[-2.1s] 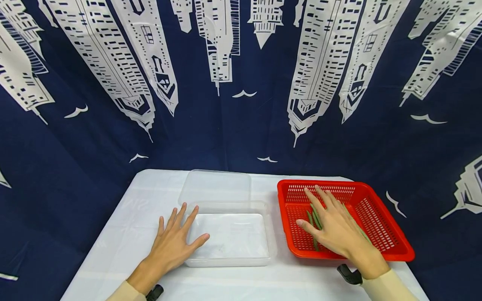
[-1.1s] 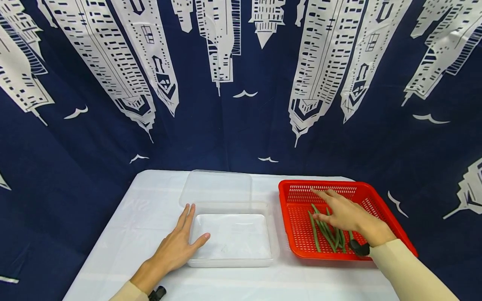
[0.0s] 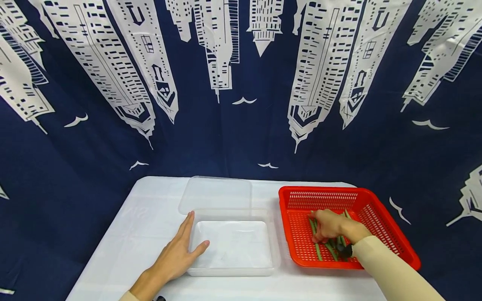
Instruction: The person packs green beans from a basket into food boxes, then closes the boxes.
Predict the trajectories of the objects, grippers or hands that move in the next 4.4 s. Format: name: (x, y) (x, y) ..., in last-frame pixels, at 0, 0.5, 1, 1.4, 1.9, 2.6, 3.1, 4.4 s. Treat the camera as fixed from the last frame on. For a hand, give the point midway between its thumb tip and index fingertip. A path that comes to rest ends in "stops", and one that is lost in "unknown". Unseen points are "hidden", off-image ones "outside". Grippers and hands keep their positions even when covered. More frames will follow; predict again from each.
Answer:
green bean: (316, 239) (312, 236) (311, 234) (310, 223) (294, 212) (254, 217) (229, 229) (201, 244)
right hand: (315, 228) (309, 231) (307, 227) (309, 212) (296, 198) (257, 204) (231, 216) (213, 222)

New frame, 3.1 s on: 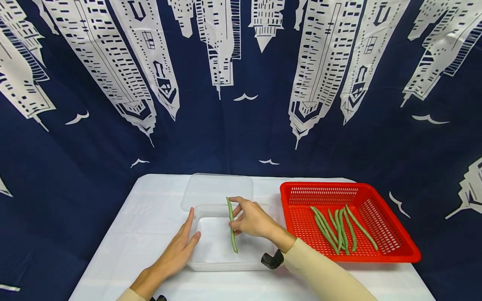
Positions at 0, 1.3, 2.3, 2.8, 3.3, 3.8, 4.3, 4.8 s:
green bean: (231, 225) (203, 240) stops
right hand: (234, 212) (215, 219) (267, 203) (305, 200) (321, 214) stops

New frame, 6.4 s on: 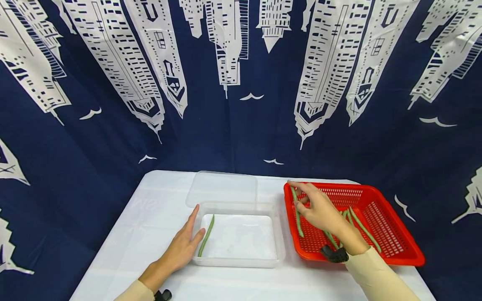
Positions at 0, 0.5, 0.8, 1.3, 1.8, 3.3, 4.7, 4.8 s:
green bean: (297, 212) (270, 220) (253, 221) (232, 229) (223, 233) (212, 236) stops
right hand: (298, 193) (270, 201) (255, 205) (234, 214) (225, 217) (236, 215) (289, 197) (293, 197)

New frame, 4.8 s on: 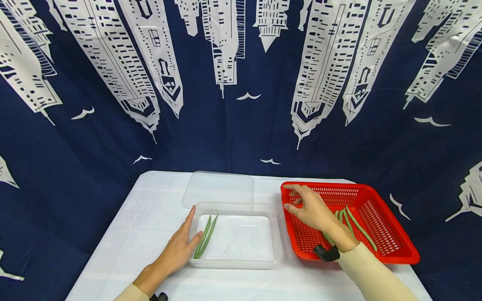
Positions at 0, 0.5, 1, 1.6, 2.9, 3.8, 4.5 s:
green bean: (323, 225) (323, 225) (323, 225) (321, 224) (322, 215) (311, 203) (286, 208)
right hand: (290, 197) (309, 203) (319, 212) (322, 216) (322, 204) (312, 194) (288, 195)

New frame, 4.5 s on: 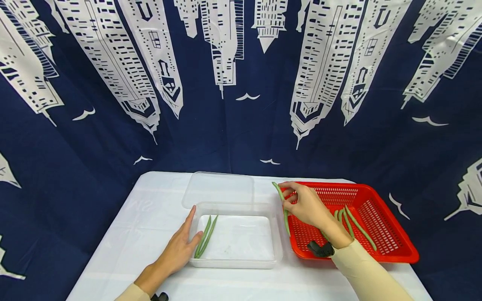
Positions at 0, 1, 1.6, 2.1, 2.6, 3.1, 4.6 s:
green bean: (285, 207) (246, 220) (231, 229) (224, 233) (220, 233) (237, 239) (237, 239)
right hand: (287, 194) (248, 207) (234, 216) (227, 219) (225, 218) (228, 220) (278, 203)

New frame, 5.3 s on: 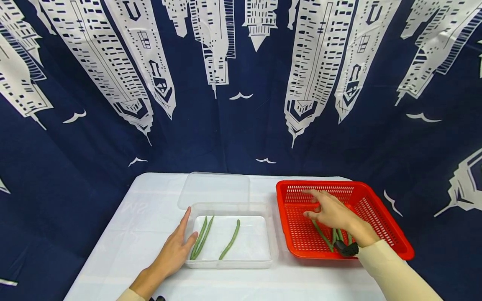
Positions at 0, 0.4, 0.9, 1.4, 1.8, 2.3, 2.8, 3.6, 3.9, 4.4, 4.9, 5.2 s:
green bean: (322, 233) (322, 233) (322, 233) (320, 233) (320, 231) (321, 229) (315, 225) (301, 219) (293, 220) (276, 219) (255, 222) (243, 224)
right hand: (307, 204) (311, 211) (314, 218) (316, 223) (317, 222) (318, 217) (311, 211) (300, 203) (292, 203) (276, 205) (256, 207) (246, 208)

